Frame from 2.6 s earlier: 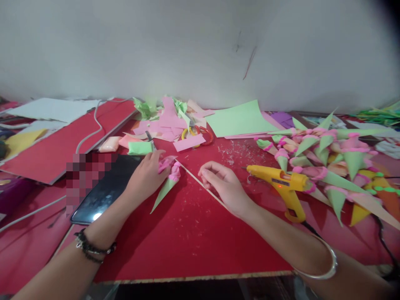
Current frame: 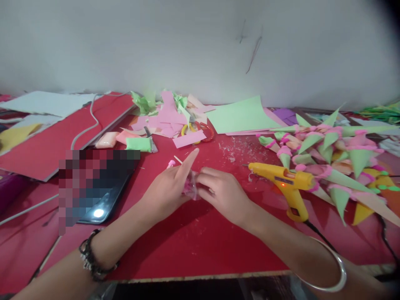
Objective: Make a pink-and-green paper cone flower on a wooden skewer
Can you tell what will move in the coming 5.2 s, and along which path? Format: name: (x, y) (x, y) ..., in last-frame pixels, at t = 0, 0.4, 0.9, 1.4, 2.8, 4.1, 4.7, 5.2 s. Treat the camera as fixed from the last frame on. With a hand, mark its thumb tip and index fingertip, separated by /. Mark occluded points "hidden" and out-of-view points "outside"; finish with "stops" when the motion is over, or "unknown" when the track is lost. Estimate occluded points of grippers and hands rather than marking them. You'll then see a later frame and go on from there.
small plastic bag of pink clay: (189, 186) (190, 184) (176, 170) (160, 157) stops
green paper cone with pink top: (171, 165) (171, 165) hidden hidden (170, 176) (162, 174) (148, 175) (148, 175)
wooden skewer: (178, 160) (178, 160) (178, 160) (178, 160) (178, 160) (194, 176) (170, 166) (170, 166)
left hand: (193, 189)/(199, 151) (194, 187)/(198, 152) (180, 173)/(179, 140) (163, 159)/(159, 135) (180, 177)/(180, 155) (184, 164)/(188, 162) (191, 170)/(190, 149) (191, 174)/(196, 151)
right hand: (197, 187)/(194, 191) (195, 182)/(196, 192) (205, 163)/(199, 169) (203, 169)/(208, 168) (206, 164)/(208, 168) (203, 208)/(194, 202) (202, 173)/(199, 166) (200, 176)/(195, 174)

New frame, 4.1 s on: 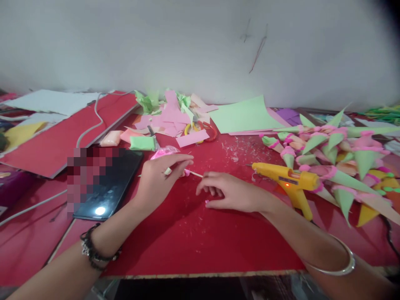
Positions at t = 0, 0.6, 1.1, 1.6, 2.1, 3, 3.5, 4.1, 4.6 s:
green paper cone with pink top: (167, 172) (153, 173) (153, 173) (172, 172) (170, 169) (181, 167) (194, 172) (197, 174) (197, 174)
wooden skewer: (198, 175) (175, 165) stops
left hand: (188, 163)/(192, 160) (196, 169)/(194, 148) (196, 173)/(200, 150) (184, 175)/(181, 158) (179, 174)/(180, 153) (188, 173)/(191, 154) (198, 180)/(205, 161) (201, 184)/(207, 161) (201, 183)/(206, 161)
right hand: (206, 206)/(198, 200) (207, 171)/(204, 164) (205, 174)/(199, 173) (210, 165)/(205, 165) (213, 160)/(207, 169) (207, 167)/(204, 163) (204, 173)/(203, 171) (203, 173)/(201, 172) (206, 169)/(205, 168)

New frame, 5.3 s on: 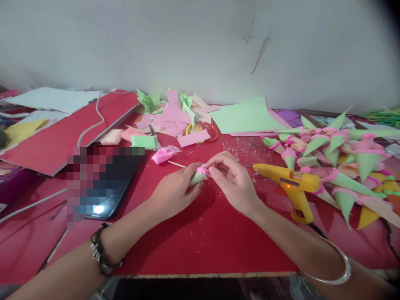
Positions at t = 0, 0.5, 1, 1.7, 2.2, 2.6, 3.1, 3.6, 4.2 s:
small plastic bag of pink clay: (165, 154) (173, 153) (179, 152) (194, 167) (193, 167) (195, 169) (196, 176) (198, 174) (175, 157)
green paper cone with pink top: (198, 176) (190, 179) (188, 184) stops
left hand: (200, 184)/(202, 171) (191, 168)/(191, 158) (176, 160)/(176, 142) (188, 172)/(198, 152) (188, 173)/(195, 153) (190, 175)/(196, 157) (194, 178)/(202, 157) (191, 177)/(200, 163) (172, 166)/(171, 147)
right hand: (211, 168)/(207, 168) (212, 168)/(207, 170) (213, 167)/(208, 166) (211, 168)/(207, 165) (211, 168)/(203, 164) (209, 169)/(198, 166) (199, 183)/(198, 181) (205, 176)/(205, 178) (216, 159)/(213, 162)

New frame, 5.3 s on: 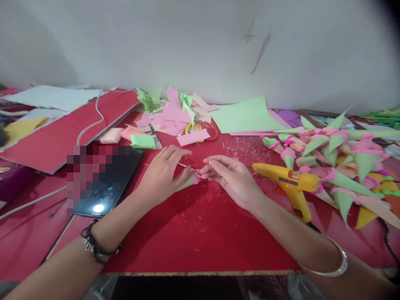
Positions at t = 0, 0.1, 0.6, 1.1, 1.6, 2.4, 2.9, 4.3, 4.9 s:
small plastic bag of pink clay: hidden hidden (165, 156) (165, 156) (165, 156) (165, 156) (165, 156) (181, 166) (182, 168)
left hand: (190, 166)/(190, 160) (190, 167)/(191, 160) (196, 178)/(194, 163) (196, 181)/(195, 173) (201, 185)/(196, 181) (200, 186)/(195, 182) (201, 186)/(196, 179) (193, 174)/(195, 170) (195, 175)/(187, 160)
right hand: (212, 163)/(207, 162) (212, 163)/(212, 170) (210, 164)/(214, 171) (209, 165)/(208, 161) (201, 176)/(199, 176) (200, 176)/(198, 178) (203, 175)/(201, 173) stops

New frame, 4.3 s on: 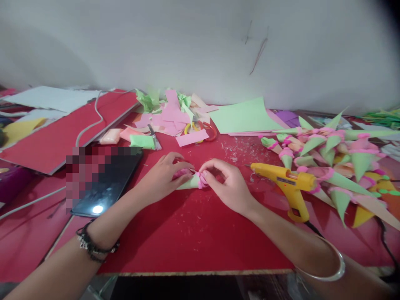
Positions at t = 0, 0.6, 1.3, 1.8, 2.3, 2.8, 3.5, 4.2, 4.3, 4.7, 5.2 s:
small plastic bag of pink clay: (179, 167) (181, 169) (189, 176) (193, 180) (188, 173) (179, 166) (169, 158) stops
green paper cone with pink top: (192, 182) (193, 183) hidden hidden (201, 188) (201, 188) (193, 189) (189, 181) stops
left hand: (191, 174)/(194, 171) (194, 175)/(186, 160) (202, 189)/(198, 163) (205, 191)/(202, 168) (199, 183)/(196, 157) (189, 170)/(192, 158) (199, 197)/(201, 181) (199, 187)/(194, 176) (199, 187)/(194, 176) (200, 188)/(196, 174) (198, 186)/(194, 179)
right hand: (205, 173)/(201, 176) (204, 173)/(200, 176) (196, 181)/(192, 179) (195, 184)/(194, 185) (212, 161)/(204, 167) (205, 170)/(204, 165) (209, 163)/(204, 171) (209, 165)/(208, 173) (206, 169)/(210, 172) (208, 165)/(204, 168) (201, 174)/(198, 173)

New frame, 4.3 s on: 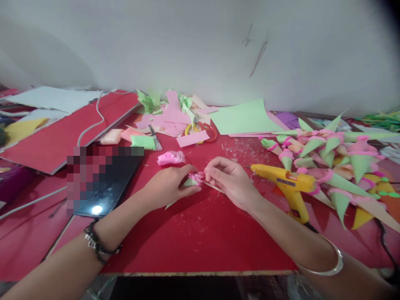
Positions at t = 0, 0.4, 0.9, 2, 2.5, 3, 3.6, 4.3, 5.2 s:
small plastic bag of pink clay: (170, 158) (170, 158) (170, 158) (170, 158) (170, 158) (170, 158) (170, 158) (185, 165) (194, 175)
green paper cone with pink top: (189, 182) (190, 182) (190, 181) (191, 184) (191, 185) (191, 185) (191, 182) (186, 190) (186, 190)
left hand: (200, 188)/(195, 176) (200, 189)/(196, 175) (198, 187)/(194, 179) (198, 189)/(193, 183) (198, 190)/(192, 184) (198, 192)/(191, 185) (200, 185)/(197, 171) (188, 171)/(185, 161) (188, 174)/(186, 172)
right hand: (207, 169)/(210, 173) (209, 166)/(205, 169) (201, 175)/(198, 173) (200, 178)/(196, 179) (199, 179)/(197, 180) (199, 179)/(197, 181) (205, 174)/(201, 177) (207, 170)/(199, 163) (199, 181)/(198, 182)

